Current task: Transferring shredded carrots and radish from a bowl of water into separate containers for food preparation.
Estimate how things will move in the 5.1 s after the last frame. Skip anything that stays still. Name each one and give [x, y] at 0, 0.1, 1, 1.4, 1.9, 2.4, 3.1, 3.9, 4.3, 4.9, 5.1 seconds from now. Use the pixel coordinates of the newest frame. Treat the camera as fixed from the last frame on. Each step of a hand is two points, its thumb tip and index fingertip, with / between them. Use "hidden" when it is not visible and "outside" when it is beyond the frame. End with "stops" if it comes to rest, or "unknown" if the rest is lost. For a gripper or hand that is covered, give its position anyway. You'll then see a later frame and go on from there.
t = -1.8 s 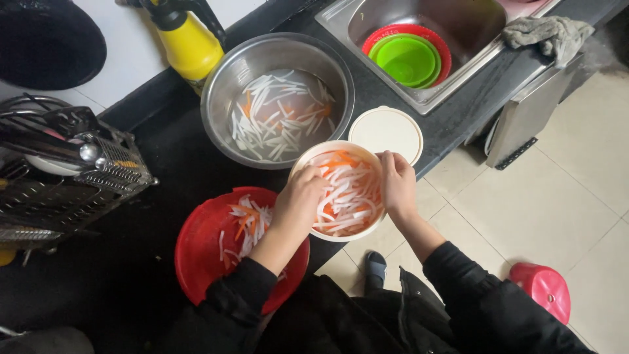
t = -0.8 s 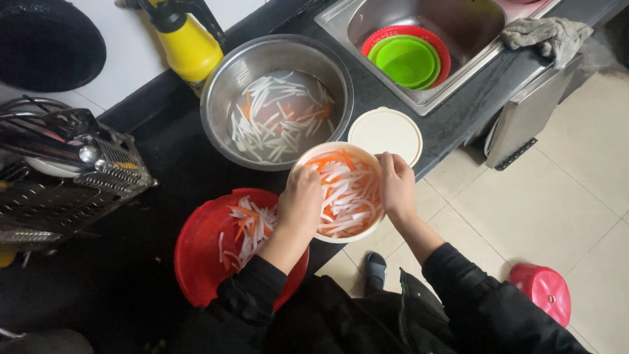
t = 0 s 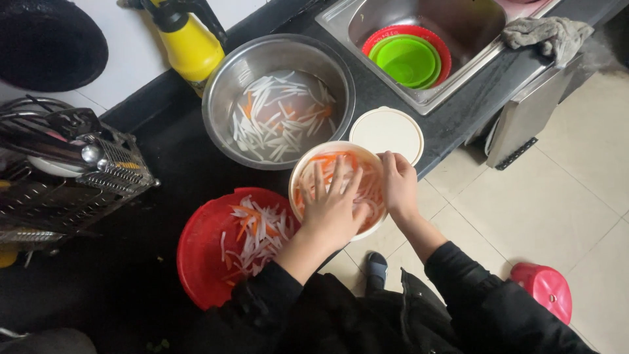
handful of shredded radish and carrot: hidden hidden hidden hidden hidden [251, 224] [269, 228] [278, 226] [247, 220] [354, 182] [357, 190]
left hand: [366, 208]/[358, 170] [370, 218]/[358, 175] [376, 207]/[376, 188] [346, 211]/[350, 179] [298, 195]/[310, 184] [258, 232]/[238, 210] [296, 256]/[265, 210] [282, 239]/[277, 223] [252, 237]/[247, 214] [338, 190]/[362, 157] [343, 199]/[363, 171]

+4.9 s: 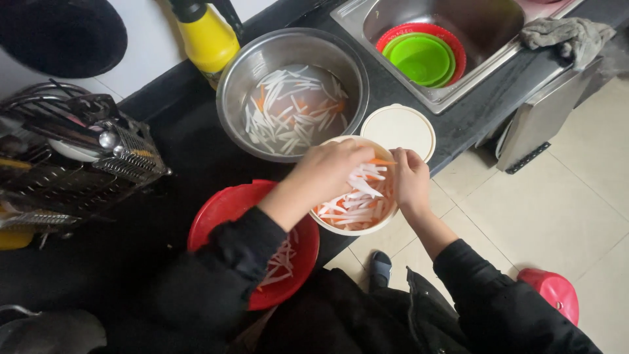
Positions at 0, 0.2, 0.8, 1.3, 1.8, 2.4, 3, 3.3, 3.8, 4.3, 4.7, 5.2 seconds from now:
handful of shredded radish and carrot: [365, 176] [366, 186] [358, 188] hidden hidden hidden hidden hidden hidden hidden hidden hidden
left hand: [348, 184]/[373, 151] [351, 194]/[373, 166] [338, 205]/[350, 191] [334, 191]/[337, 180] [337, 186]/[332, 179] [357, 221]/[354, 218] [351, 226]/[346, 230] [341, 213]/[325, 217] [345, 178]/[339, 164] [338, 174]/[338, 162] [347, 211]/[345, 208] [320, 184]/[324, 181]

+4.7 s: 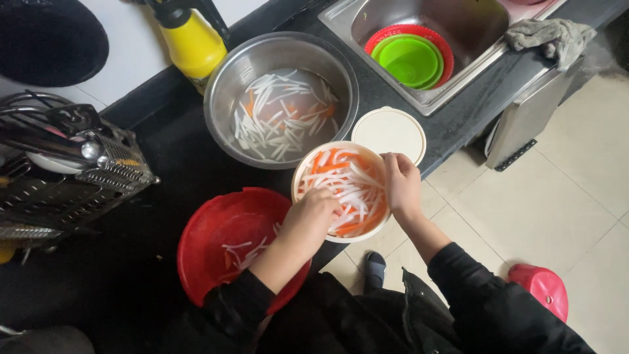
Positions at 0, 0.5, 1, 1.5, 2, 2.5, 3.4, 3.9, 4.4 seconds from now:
handful of white radish strips: hidden hidden [272, 266] [267, 264] [280, 268] [291, 277] [278, 262] [280, 213] [367, 179]
left hand: [341, 216]/[339, 213] [313, 190]/[316, 187] [290, 258]/[289, 231] [270, 327]/[282, 255] [284, 313]/[289, 253] [302, 298]/[293, 264] [282, 269]/[282, 256] [284, 230]/[282, 210] [369, 187]/[362, 177]

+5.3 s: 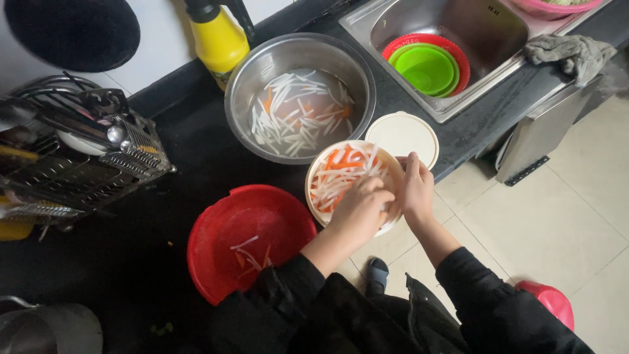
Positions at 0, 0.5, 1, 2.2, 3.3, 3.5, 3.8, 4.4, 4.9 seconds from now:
small bunch of carrot and radish strips: [248, 256] [248, 256] hidden hidden [257, 259] [267, 263] [272, 259] [269, 259] [267, 259]
left hand: [383, 213]/[391, 198] [390, 223]/[389, 219] [381, 192]/[387, 196] [386, 173]/[382, 175] [276, 275]/[248, 247] [290, 271]/[246, 247] [305, 258]/[250, 243] [280, 269]/[266, 249] [276, 272]/[273, 259]

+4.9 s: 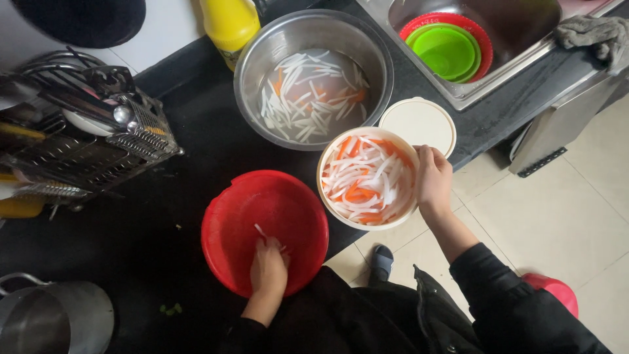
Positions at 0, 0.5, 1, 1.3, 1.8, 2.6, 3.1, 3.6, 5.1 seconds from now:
red plastic basin: [265, 235] [265, 235] [265, 235] [265, 235] [265, 235] [265, 235] [265, 235] [262, 236] [190, 215]
small bunch of carrot and radish strips: [272, 243] [275, 212] [394, 172] [377, 176] hidden hidden hidden hidden hidden
single white radish strip: hidden [272, 254] [272, 254] [272, 254] [270, 251] [288, 204] hidden hidden hidden
left hand: [282, 256]/[279, 244] [283, 227]/[281, 216] [396, 186]/[395, 165] [315, 176]/[321, 172] [274, 264]/[261, 230] [279, 218]/[271, 216] [351, 182]/[345, 150] [330, 245]/[312, 226] [355, 181]/[356, 184]
right hand: [424, 149]/[406, 154] [419, 149]/[405, 148] [420, 148]/[404, 148] [420, 148]/[404, 149] [420, 150]/[406, 150] [418, 147]/[405, 148] [419, 147]/[406, 147] [370, 182]/[373, 175] [381, 203]/[369, 176]

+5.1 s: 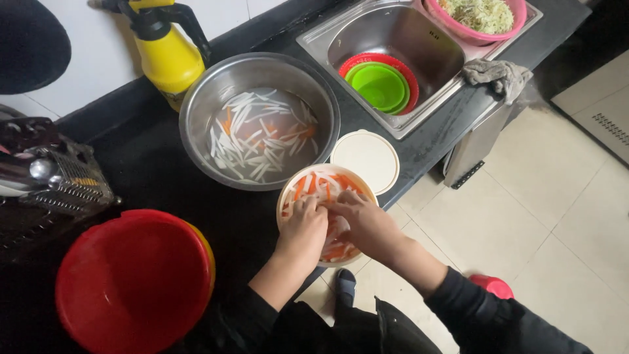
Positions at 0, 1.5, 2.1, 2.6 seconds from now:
left hand: [317, 220]/[318, 222] [315, 237]/[320, 216] [315, 216]/[319, 203] [280, 234]/[268, 230]
right hand: [344, 238]/[330, 213] [345, 242]/[329, 212] [347, 227]/[337, 200] [374, 212]/[370, 206]

